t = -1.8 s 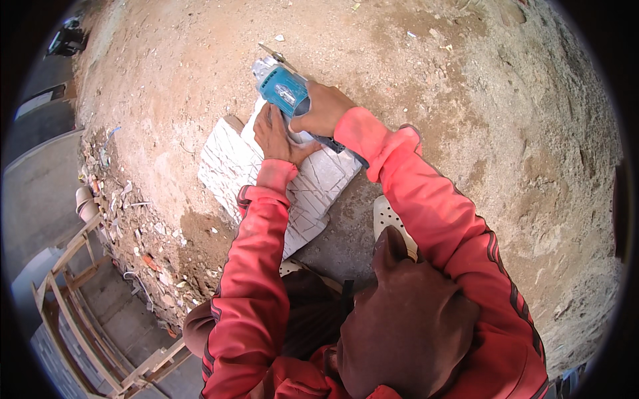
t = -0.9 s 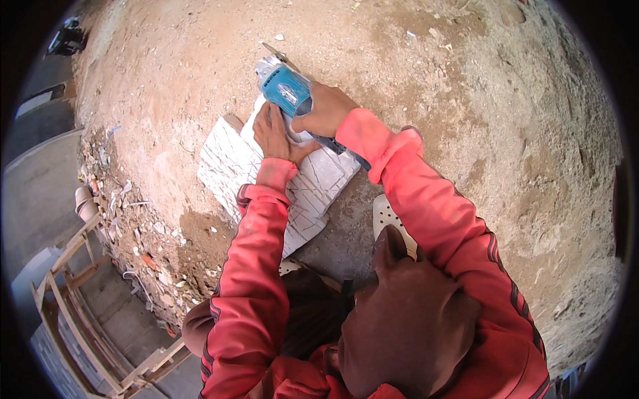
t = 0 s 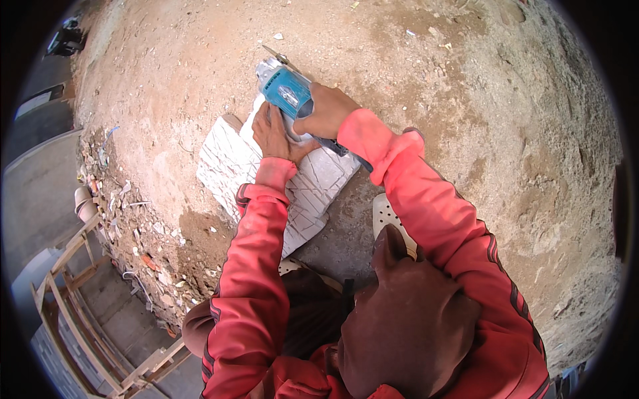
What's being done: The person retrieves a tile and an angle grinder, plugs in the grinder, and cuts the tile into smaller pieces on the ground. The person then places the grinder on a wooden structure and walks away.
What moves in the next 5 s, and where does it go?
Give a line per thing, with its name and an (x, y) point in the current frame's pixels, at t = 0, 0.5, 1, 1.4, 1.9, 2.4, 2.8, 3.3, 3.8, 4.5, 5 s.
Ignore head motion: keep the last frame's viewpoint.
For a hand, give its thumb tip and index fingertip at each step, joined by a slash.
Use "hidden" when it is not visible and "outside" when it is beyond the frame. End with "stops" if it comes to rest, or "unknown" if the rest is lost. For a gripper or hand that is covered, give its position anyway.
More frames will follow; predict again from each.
teal angle grinder: (294, 98) (300, 101) (298, 101) (305, 107) (313, 114) (321, 119) (324, 121) (330, 128) (337, 134) (347, 142) (349, 148)
small gray striped tile: hidden hidden hidden (295, 115) (300, 112) (303, 109) stops
right hand: (302, 128)/(314, 104) (307, 133)/(319, 107) (307, 132)/(320, 109) (312, 138)/(328, 111) (316, 147)/(335, 113) (324, 151)/(341, 117) (330, 155)/(345, 122) (337, 160)/(351, 127) (344, 166)/(353, 133) (354, 174)/(360, 136) (357, 179)/(362, 133)

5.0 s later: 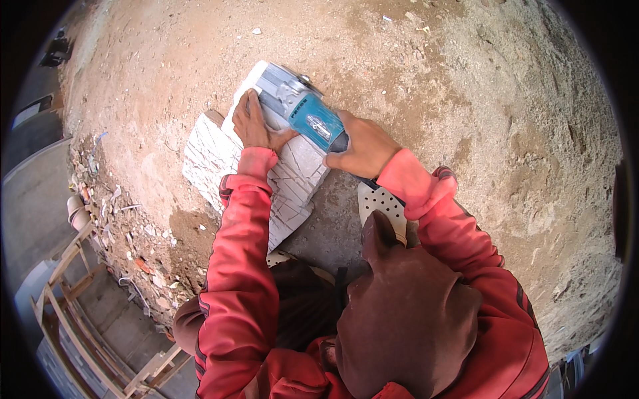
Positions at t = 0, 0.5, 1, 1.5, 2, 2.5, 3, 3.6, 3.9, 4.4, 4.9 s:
teal angle grinder: (323, 128) (320, 101) (269, 84) (266, 85) (277, 92) (282, 97) (280, 94) (293, 103) (300, 109) (311, 117) (321, 124)
right hand: (332, 158)/(336, 113) (324, 136)/(338, 108) (278, 113)/(294, 88) (274, 113)/(290, 91) (284, 120)/(300, 95) (289, 127)/(307, 97) (288, 123)/(304, 95) (299, 132)/(314, 100) (308, 138)/(322, 107) (320, 148)/(329, 113) (330, 155)/(337, 120)

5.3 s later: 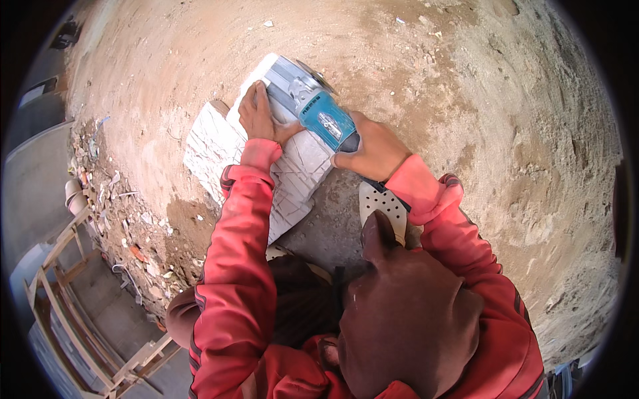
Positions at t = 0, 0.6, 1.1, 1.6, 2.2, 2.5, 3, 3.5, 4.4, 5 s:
teal angle grinder: (332, 126) (364, 140) (363, 130) (374, 119) (382, 107) (381, 111) (374, 116) (370, 113) (320, 94) (256, 109)
small gray striped tile: (291, 89) (270, 114) (274, 118) (255, 118) (250, 101) (261, 99) (260, 105) (261, 107) (289, 96) (297, 88)
left hand: (305, 126)/(262, 83) (253, 130)/(232, 104) (265, 131)/(270, 94) (251, 112)/(241, 108) (232, 104)/(240, 101) (242, 106)/(248, 103) (240, 113)/(247, 108) (242, 111)/(248, 106) (275, 110)/(270, 109) (281, 120)/(264, 97)
right hand: (338, 159)/(345, 120) (354, 168)/(366, 151) (355, 158)/(368, 143) (367, 147)/(378, 133) (371, 139)/(383, 117) (370, 142)/(382, 121) (365, 147)/(376, 127) (363, 144)/(375, 121) (316, 129)/(328, 98) (259, 141)/(280, 106)

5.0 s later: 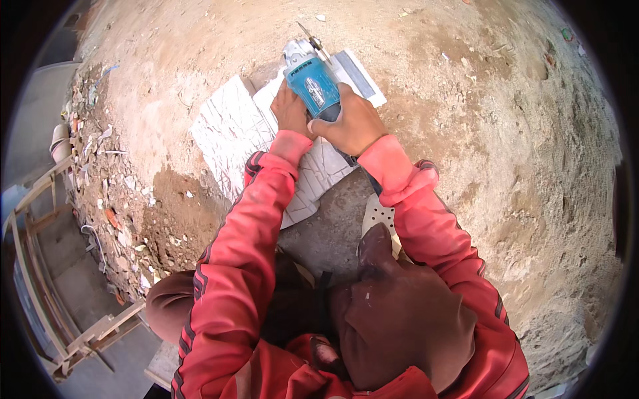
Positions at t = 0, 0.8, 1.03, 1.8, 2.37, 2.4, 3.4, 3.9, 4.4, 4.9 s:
teal angle grinder: (318, 91) (319, 87) (321, 88) (324, 91) (340, 86) (348, 83) (404, 81) (357, 85) (341, 90) (338, 88)
left hand: (327, 110)/(315, 82) (329, 101)/(315, 84) (329, 108)/(315, 85) (325, 111)/(317, 89) (332, 110)/(316, 79) (334, 107)/(321, 73) (333, 76)/(325, 80) (334, 99)/(319, 75) (337, 108)/(324, 83) (337, 109)/(323, 83)
right hand: (316, 124)/(340, 95) (317, 120)/(340, 95) (321, 121)/(344, 96) (321, 126)/(344, 102) (339, 120)/(358, 95) (347, 116)/(364, 91) (396, 110)/(408, 90) (354, 118)/(372, 93) (341, 122)/(361, 99) (338, 122)/(358, 104)

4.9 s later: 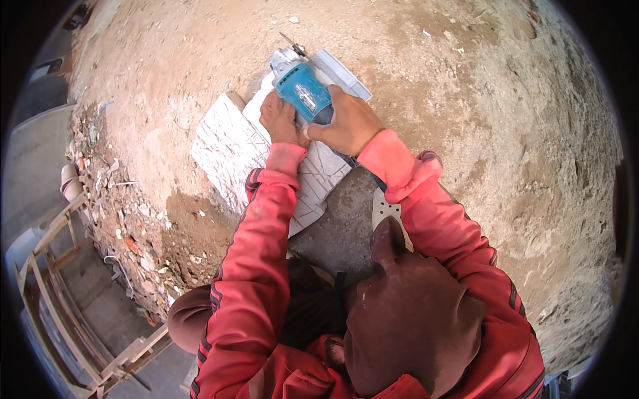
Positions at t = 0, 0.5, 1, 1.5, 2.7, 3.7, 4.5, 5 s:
teal angle grinder: (309, 96) (311, 96) (310, 95) (318, 95) (340, 104) (357, 121) (370, 137) (376, 144)
small gray striped tile: (333, 83) (336, 83) (335, 82) (340, 82) (345, 81) stops
left hand: (318, 114)/(298, 91) (318, 114)/(299, 91) (317, 113)/(299, 87) (321, 112)/(305, 87) (327, 112)/(313, 84) (334, 110)/(315, 84) (333, 110)/(319, 75) (324, 118)/(318, 76)
right hand: (315, 130)/(333, 106) (318, 128)/(336, 106) (316, 128)/(334, 105) (322, 128)/(341, 103) (349, 137)/(364, 113) (367, 155)/(381, 123) (379, 169)/(392, 134) (383, 178)/(396, 139)

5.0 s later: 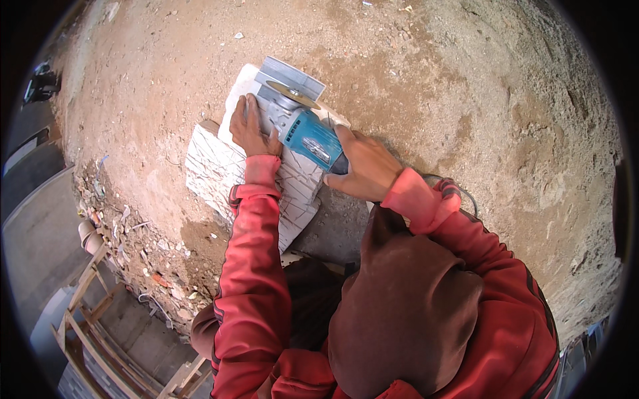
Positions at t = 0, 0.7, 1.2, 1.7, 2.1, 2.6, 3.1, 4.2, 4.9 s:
teal angle grinder: (318, 144) (303, 136) (256, 106) (261, 112) (280, 119) (297, 130) (309, 141) (323, 153) (265, 115)
right hand: (333, 176)/(340, 131) (320, 166)/(328, 125) (272, 135)/(284, 105) (277, 139)/(290, 110) (296, 147)/(308, 117) (314, 160)/(324, 122) (326, 172)/(332, 130) (339, 185)/(346, 136) (283, 146)/(296, 114)

